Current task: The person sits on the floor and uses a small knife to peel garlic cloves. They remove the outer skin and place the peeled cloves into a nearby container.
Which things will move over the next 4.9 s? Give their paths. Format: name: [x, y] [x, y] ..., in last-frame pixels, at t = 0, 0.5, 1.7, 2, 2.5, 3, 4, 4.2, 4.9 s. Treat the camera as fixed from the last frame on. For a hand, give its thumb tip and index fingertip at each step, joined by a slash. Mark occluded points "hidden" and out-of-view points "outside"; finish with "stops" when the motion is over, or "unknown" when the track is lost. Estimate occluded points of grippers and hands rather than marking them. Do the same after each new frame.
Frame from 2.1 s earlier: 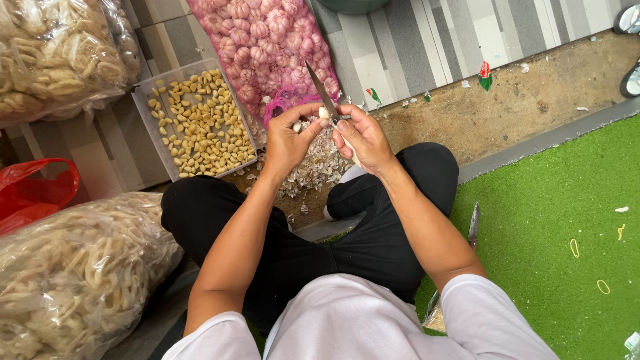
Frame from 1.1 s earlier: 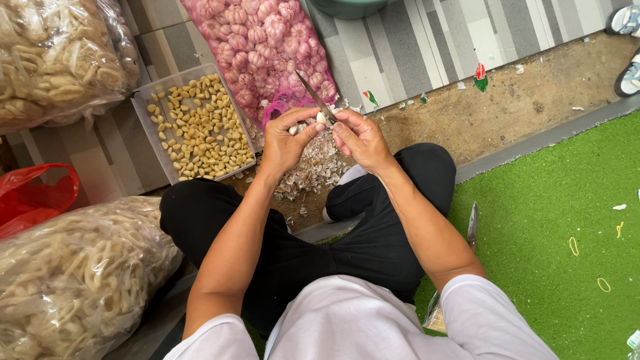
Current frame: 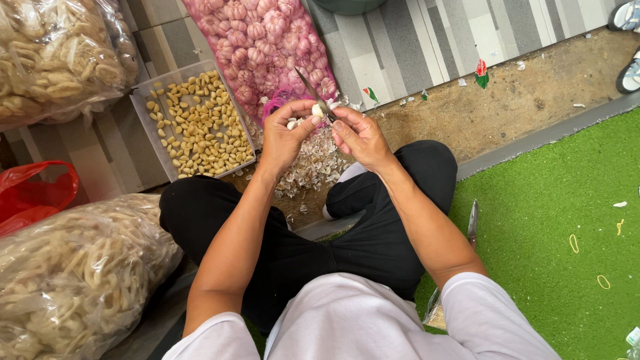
small white-handled knife: [324, 108] [321, 109] [326, 114] [324, 105] [326, 105] [325, 106] [321, 112] [321, 110] [312, 128]
garlic clove: [317, 110] [314, 109] [317, 111] [319, 109] [317, 111] [318, 113] [316, 115] [315, 118] [305, 134]
handful of garlic cloves: [294, 124] [293, 122] [296, 124] [296, 124] [293, 123] [295, 123] [292, 126] [291, 128] [284, 146]
left hand: [318, 119]/[316, 104] [315, 116]/[313, 103] [321, 119]/[317, 103] [318, 118]/[317, 102] [316, 119]/[316, 101] [319, 121]/[318, 105] [314, 121]/[314, 105] [314, 124]/[315, 108] [305, 138]/[305, 128]
right hand: [336, 125]/[328, 111] [336, 130]/[328, 113] [332, 129]/[326, 111] [332, 123]/[327, 106] [335, 121]/[328, 105] [335, 122]/[329, 105] [335, 131]/[326, 112] [335, 127]/[324, 114] [322, 141]/[310, 130]

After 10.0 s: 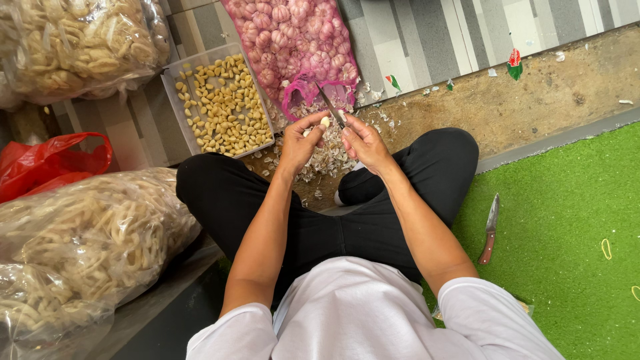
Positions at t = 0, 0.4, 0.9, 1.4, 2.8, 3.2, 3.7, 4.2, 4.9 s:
handful of garlic cloves: [307, 132] [307, 132] [280, 125] [306, 118] hidden hidden [309, 129] [313, 132] [316, 132]
left hand: [324, 127]/[328, 114] [323, 126]/[326, 113] [261, 108]/[277, 102] [299, 115]/[307, 96] [328, 124]/[327, 114] [327, 124]/[327, 116] [324, 123]/[322, 115] [330, 126]/[328, 120] [328, 130]/[333, 121]
right hand: [344, 132]/[338, 115] [344, 132]/[340, 115] [353, 131]/[347, 125] [350, 136]/[350, 118] [340, 136]/[334, 118] [337, 139]/[334, 116] [335, 141]/[332, 117] [337, 138]/[334, 123] [348, 133]/[345, 130]

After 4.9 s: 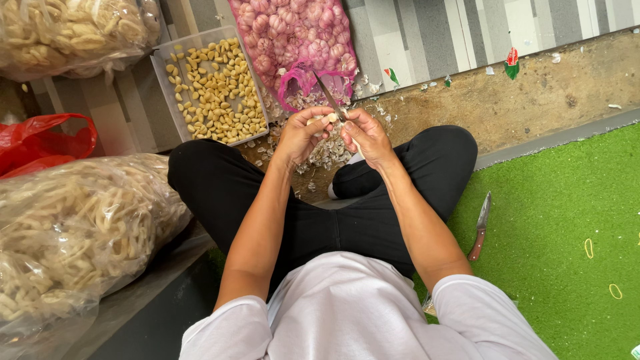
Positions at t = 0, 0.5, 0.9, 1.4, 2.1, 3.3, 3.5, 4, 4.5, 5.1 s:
small white-handled knife: [338, 111] [339, 117] [349, 103] [329, 113] stops
right hand: [346, 123]/[343, 121] [341, 131]/[338, 125] [353, 117]/[346, 107] [338, 127]/[332, 108] [340, 127]/[333, 108] [344, 126]/[334, 117] stops

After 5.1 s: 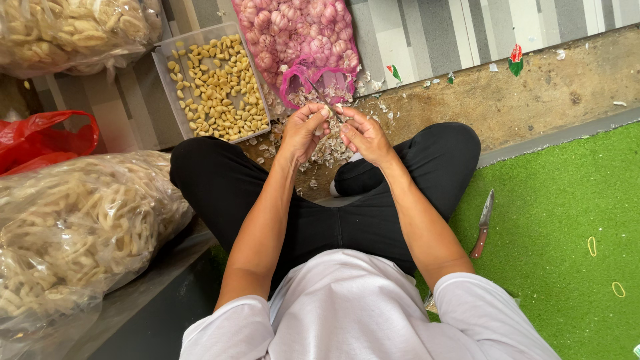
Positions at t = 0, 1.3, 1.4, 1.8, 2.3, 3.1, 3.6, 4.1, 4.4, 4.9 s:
small white-handled knife: [333, 112] [336, 111] [334, 114] [334, 114] [337, 113] [334, 113] [339, 115] [348, 110] [357, 105] [347, 105]
garlic clove: [325, 111] [331, 112] [328, 114] [327, 113] [329, 111] [329, 113] [328, 111] [327, 111] [264, 85] hidden
left hand: [324, 111]/[325, 110] [329, 117]/[330, 112] [329, 116]/[329, 110] [327, 114]/[327, 108] [328, 116]/[326, 109] [329, 115]/[328, 110] [326, 112]/[331, 103] [331, 116]/[332, 102] [263, 91]/[266, 87] [302, 99]/[306, 87]
right hand: [344, 129]/[337, 111] [345, 127]/[337, 111] [344, 130]/[337, 111] [342, 129]/[337, 107] [343, 127]/[338, 108] [341, 128]/[336, 108] [349, 123]/[338, 112] [354, 119]/[344, 107] [361, 115]/[353, 101] [351, 116]/[350, 113]

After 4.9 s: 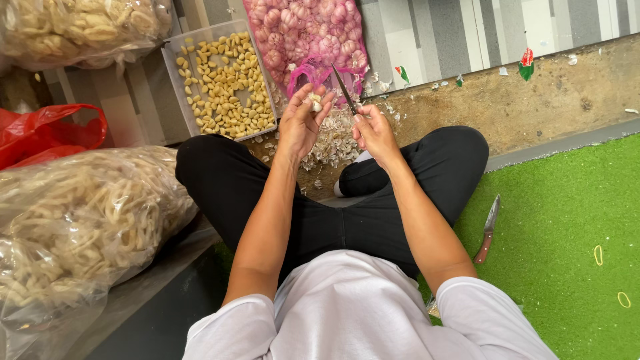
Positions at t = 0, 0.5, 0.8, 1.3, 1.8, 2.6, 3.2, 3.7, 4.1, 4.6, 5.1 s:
small white-handled knife: [352, 107] [348, 109] [343, 110] [344, 110] [359, 105] [337, 110] [335, 114] [338, 114] [342, 115] [344, 112] [350, 117]
garlic clove: hidden hidden hidden hidden [316, 103] [329, 108] [328, 112] [331, 111] [335, 115] [337, 116] [341, 118]
handful of garlic cloves: [315, 101] [319, 110] [322, 115] [323, 115] [325, 120] [319, 118] stops
left hand: [307, 100]/[312, 88] [317, 97]/[328, 99] [315, 101]/[329, 100] [314, 101]/[323, 97] [318, 102]/[325, 99] [333, 112]/[334, 99] [332, 112]/[331, 106] [334, 112]/[332, 106] [338, 117]/[337, 111] [338, 122]/[338, 111] [335, 122]/[339, 112]
right hand: [356, 118]/[355, 115] [351, 121]/[345, 114] [349, 116]/[347, 116] [351, 117]/[347, 122] [346, 128]/[353, 125] [343, 126]/[340, 103] [339, 128]/[337, 105] [340, 127]/[339, 107] [343, 124]/[342, 111] [347, 122]/[346, 117] [354, 125]/[352, 123]

